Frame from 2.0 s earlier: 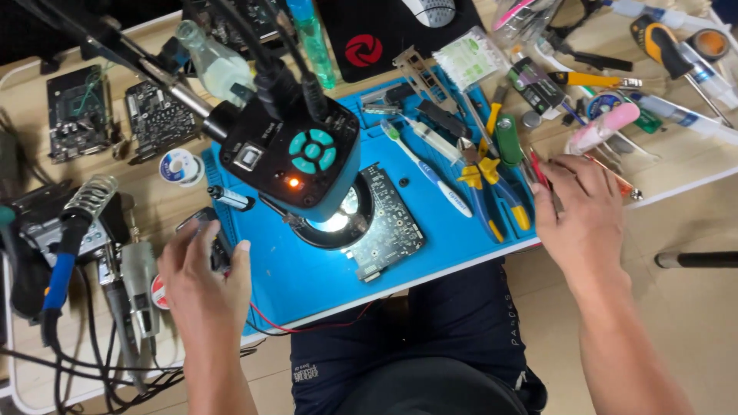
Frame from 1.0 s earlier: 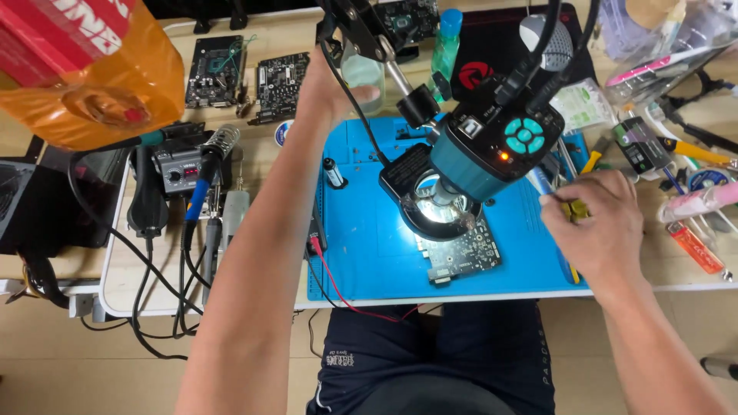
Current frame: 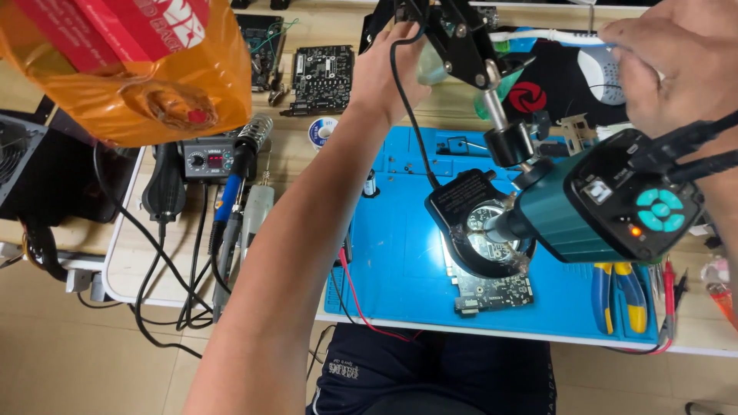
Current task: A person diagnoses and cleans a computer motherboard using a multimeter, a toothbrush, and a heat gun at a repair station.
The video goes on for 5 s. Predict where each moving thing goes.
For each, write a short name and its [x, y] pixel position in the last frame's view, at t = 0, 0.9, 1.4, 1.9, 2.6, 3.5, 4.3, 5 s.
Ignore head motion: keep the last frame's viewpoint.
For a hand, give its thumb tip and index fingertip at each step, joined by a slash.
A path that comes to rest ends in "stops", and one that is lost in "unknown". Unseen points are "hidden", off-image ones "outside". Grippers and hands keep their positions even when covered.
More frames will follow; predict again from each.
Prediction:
white and blue toothbrush: [577, 39] hidden hidden [690, 246] [540, 280] [545, 278] [547, 278] [540, 282]
clear plastic solvent bottle: [431, 62] [457, 73] [441, 70] [409, 79] stops
left hand: [423, 82]/[435, 21] [413, 69]/[445, 27] [425, 96]/[428, 37] [428, 100]/[414, 57] [490, 318]/[465, 265] [493, 312]/[468, 265] stops

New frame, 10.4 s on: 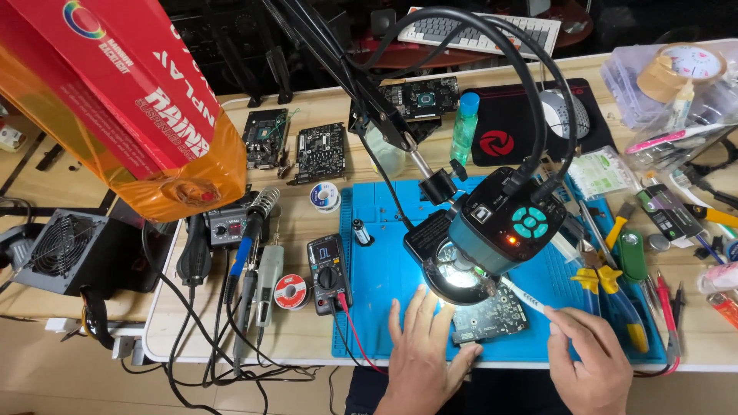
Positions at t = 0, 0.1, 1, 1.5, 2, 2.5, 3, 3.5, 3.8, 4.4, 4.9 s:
white and blue toothbrush: [537, 305] [537, 305] [522, 308] [515, 313] [528, 311] [557, 317] [583, 400] [566, 412] [554, 369] [530, 327] [505, 326]
left hand: [478, 347]/[452, 309] [478, 347]/[453, 309] [478, 348]/[453, 309] [478, 348]/[452, 309] [478, 348]/[453, 310] [480, 348]/[454, 309] [481, 352]/[455, 310] [459, 364]/[449, 347] [477, 372]/[462, 334] [477, 344]/[455, 313] [482, 346]/[447, 303]
right hand: [560, 322]/[551, 307] [560, 322]/[551, 307] [543, 323]/[532, 309] [541, 328]/[524, 314] [557, 328]/[543, 314] [584, 347]/[581, 329] outside outside [579, 412]/[576, 388] [544, 347]/[537, 329] [520, 342]/[509, 327]

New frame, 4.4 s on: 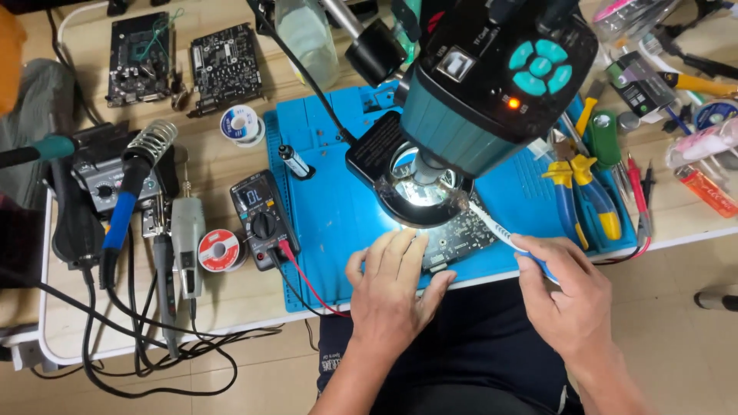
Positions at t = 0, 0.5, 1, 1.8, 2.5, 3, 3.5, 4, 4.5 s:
white and blue toothbrush: [507, 239] [480, 243] [474, 240] [468, 244] [472, 243] [470, 252] [473, 244] [485, 240] [484, 237]
left hand: [452, 270]/[423, 239] [457, 270]/[413, 229] [463, 274]/[410, 229] [458, 275]/[410, 231] [460, 275]/[411, 233] [461, 277]/[411, 232] [459, 277]/[412, 234] [458, 274]/[413, 233] [460, 272]/[414, 227]
right hand: [524, 258]/[516, 239] [499, 257]/[485, 243] [502, 267]/[487, 246] [494, 268]/[479, 249] [500, 267]/[484, 249] [497, 278]/[482, 259] [498, 268]/[484, 247] [511, 263]/[495, 244] [511, 263]/[496, 241]

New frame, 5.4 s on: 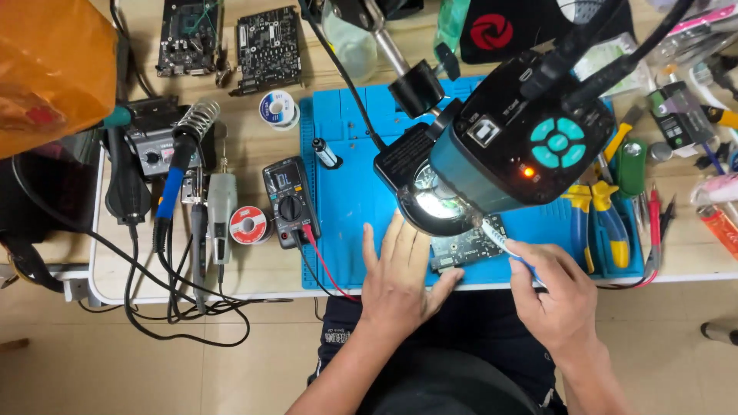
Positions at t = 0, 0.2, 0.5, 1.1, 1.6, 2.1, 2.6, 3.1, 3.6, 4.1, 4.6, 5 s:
white and blue toothbrush: [504, 244] [501, 245] [498, 244] [494, 252] [488, 251] [477, 254] [482, 256] [524, 239] [539, 215] [555, 189] [572, 161] [572, 161]
left hand: [461, 270]/[426, 225] [462, 271]/[426, 226] [462, 270]/[425, 228] [460, 271]/[424, 230] [461, 272]/[424, 229] [461, 272]/[423, 229] [461, 272]/[423, 230] [460, 272]/[424, 233] [463, 277]/[428, 232] [423, 231]/[410, 209] [419, 218]/[408, 207] [411, 221]/[407, 220]
right hand: [519, 259]/[510, 244] [519, 259]/[508, 243] [526, 258]/[510, 244] [527, 262]/[507, 247] [522, 261]/[500, 247] [505, 262]/[488, 248] [509, 266]/[491, 252] [552, 253]/[540, 237] [542, 185]/[548, 181] [571, 251]/[553, 241] [539, 183]/[535, 174] [588, 263]/[576, 247]

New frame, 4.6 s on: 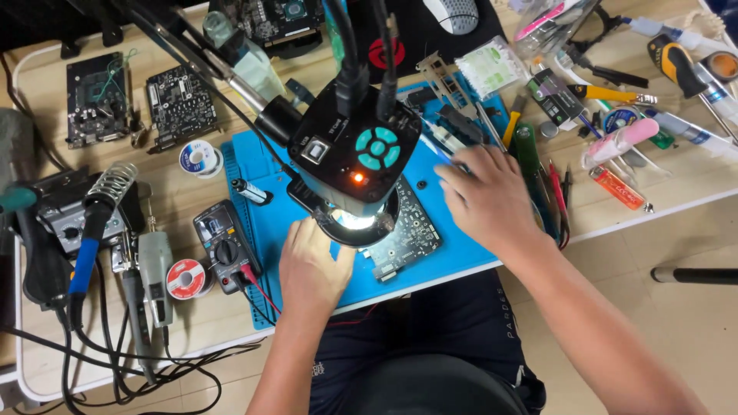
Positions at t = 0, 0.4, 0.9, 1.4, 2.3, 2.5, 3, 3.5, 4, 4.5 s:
red multimeter probe: [557, 189] [557, 189] [557, 189] [563, 196] [596, 207] [603, 245] [416, 215] [394, 205] stops
left hand: [350, 233]/[338, 225] [341, 237]/[338, 237] [342, 234]/[342, 218] [346, 230]/[340, 203] [339, 237]/[336, 230] [339, 236]/[332, 230] [334, 234]/[333, 229] [333, 232]/[334, 233] stops
right hand: [447, 178]/[441, 171] [501, 240]/[486, 228] [551, 208]/[571, 186] [593, 210]/[570, 189] [588, 217]/[613, 203] [607, 254]/[594, 243] [405, 223]/[408, 229] [392, 202]/[381, 208] [395, 208]/[386, 215] [397, 210]/[388, 216]

